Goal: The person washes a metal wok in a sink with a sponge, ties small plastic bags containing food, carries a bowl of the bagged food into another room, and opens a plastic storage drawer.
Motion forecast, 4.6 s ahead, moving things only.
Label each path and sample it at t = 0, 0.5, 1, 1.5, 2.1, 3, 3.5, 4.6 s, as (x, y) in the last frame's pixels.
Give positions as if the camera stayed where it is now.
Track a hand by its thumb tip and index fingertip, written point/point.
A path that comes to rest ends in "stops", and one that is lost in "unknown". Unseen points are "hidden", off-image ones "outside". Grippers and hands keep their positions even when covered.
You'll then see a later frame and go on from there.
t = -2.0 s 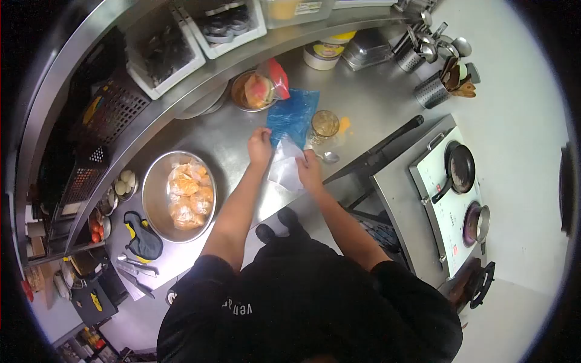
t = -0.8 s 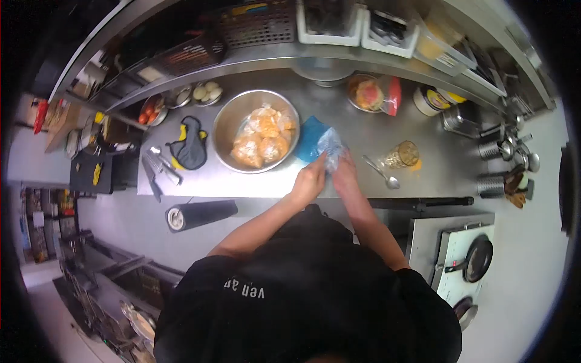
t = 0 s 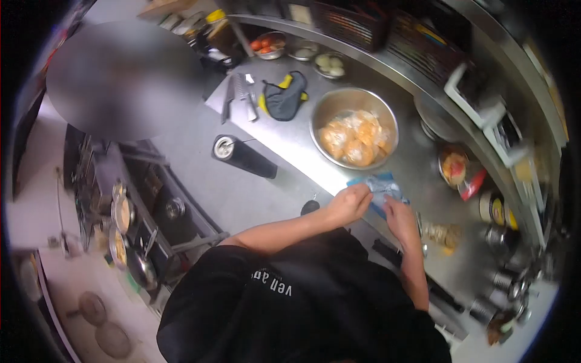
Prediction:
blue pack of clear plastic bags: (379, 191) (253, 199) (157, 199) (135, 136) (114, 114) (103, 88) (103, 78) (93, 87)
steel bowl of bagged food: (354, 128) (355, 129) (301, 93) (158, 90) (116, 96) (105, 81) (107, 71) (89, 90)
left hand: (369, 196)/(366, 196) (233, 185)/(235, 189) (154, 169)/(160, 169) (131, 111)/(142, 112) (111, 109)/(114, 109) (102, 87)/(105, 87) (103, 76)/(105, 76) (90, 90)/(92, 90)
right hand: (388, 207)/(388, 203) (359, 158)/(354, 158) (295, 132)/(308, 123) (165, 99)/(169, 101) (118, 89)/(121, 91) (107, 73)/(109, 74) (108, 64)/(109, 65) (91, 84)/(92, 84)

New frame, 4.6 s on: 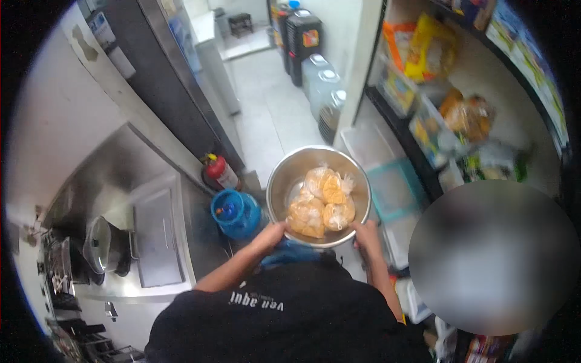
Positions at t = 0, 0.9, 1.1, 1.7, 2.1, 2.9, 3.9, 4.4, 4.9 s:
blue pack of clear plastic bags: (289, 254) (247, 85) (248, 69) (242, 27) (235, 21) (240, 9) (209, 26) (193, 31) (165, 40)
steel bowl of bagged food: (319, 196) (241, 33) (248, 23) outside outside outside (211, 21) (198, 25) (177, 23)
left hand: (284, 229)/(290, 230) (237, 62)/(239, 67) (241, 50)/(244, 54) (237, 14)/(239, 17) (232, 12)/(234, 14) (234, 3)/(235, 5) (202, 21)/(205, 23) (187, 27)/(188, 28) (159, 36)/(157, 38)
right hand: (347, 224)/(347, 227) (269, 43)/(270, 46) (273, 33)/(274, 37) (260, 5)/(261, 8) (250, 4)/(251, 6) outside/(244, 1) (219, 21)/(219, 22) (203, 23)/(202, 21) (162, 38)/(161, 38)

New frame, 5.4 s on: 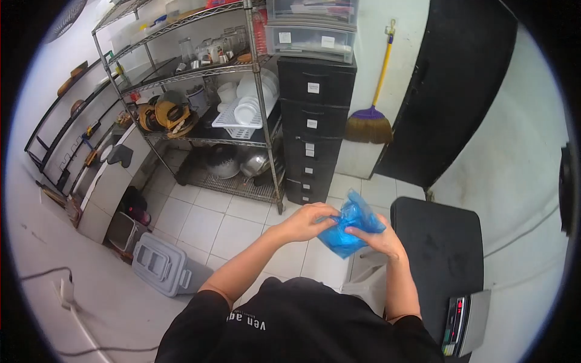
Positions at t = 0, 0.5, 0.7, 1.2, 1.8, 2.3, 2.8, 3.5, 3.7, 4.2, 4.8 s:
blue pack of clear plastic bags: (350, 227) (373, 122) (365, 92) (369, 50) (292, 26) (291, 41) (292, 42) hidden hidden hidden hidden
clear plastic drawer with two labels: (310, 43) (310, 43) (310, 43) (308, 42) (303, 47) (350, 54) stops
left hand: (333, 221)/(339, 215) (306, 61)/(304, 59) (314, 52)/(309, 56) (302, 45)/(307, 49) (296, 57)/(301, 63) (289, 52)/(292, 56) (293, 81)/(293, 84) (287, 178)/(286, 180) (296, 179)/(294, 181) (301, 202)/(299, 202) (337, 256)/(334, 256)
right hand: (350, 228)/(355, 203) (366, 108)/(373, 100) (362, 77)/(369, 74) (366, 35)/(371, 34) (295, 17)/(288, 13) (303, 29)/(296, 28) (368, 26)/(367, 30) (343, 212)/(338, 217) (331, 233)/(327, 238) (300, 285)/(285, 287) outside

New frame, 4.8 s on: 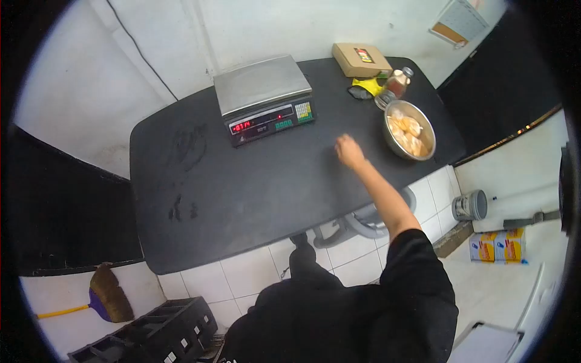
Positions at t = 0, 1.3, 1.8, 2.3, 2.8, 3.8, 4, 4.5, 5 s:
yellow and grey cloth: (365, 88) (244, 132) (148, 225) (164, 219) (177, 234) stops
left hand: (246, 315)/(248, 317) (264, 118)/(262, 121) (149, 234)/(141, 231) (190, 361)/(176, 349) unknown
right hand: (338, 145)/(340, 144) (242, 121)/(236, 120) (146, 236)/(142, 256) (135, 275)/(149, 253) outside unknown

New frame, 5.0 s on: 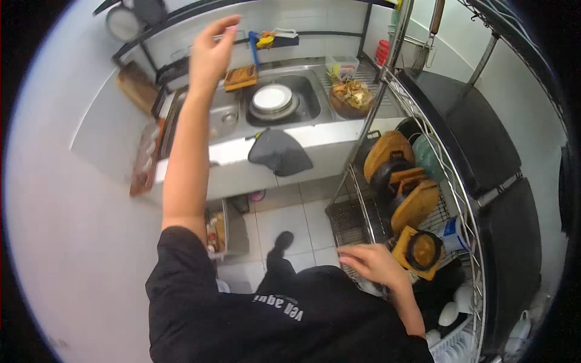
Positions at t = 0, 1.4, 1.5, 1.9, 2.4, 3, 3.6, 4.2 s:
left hand: (233, 30)/(239, 19) (357, 283)/(370, 278) (356, 349)/(370, 353) outside unknown
right hand: (344, 262)/(342, 252) outside outside outside unknown

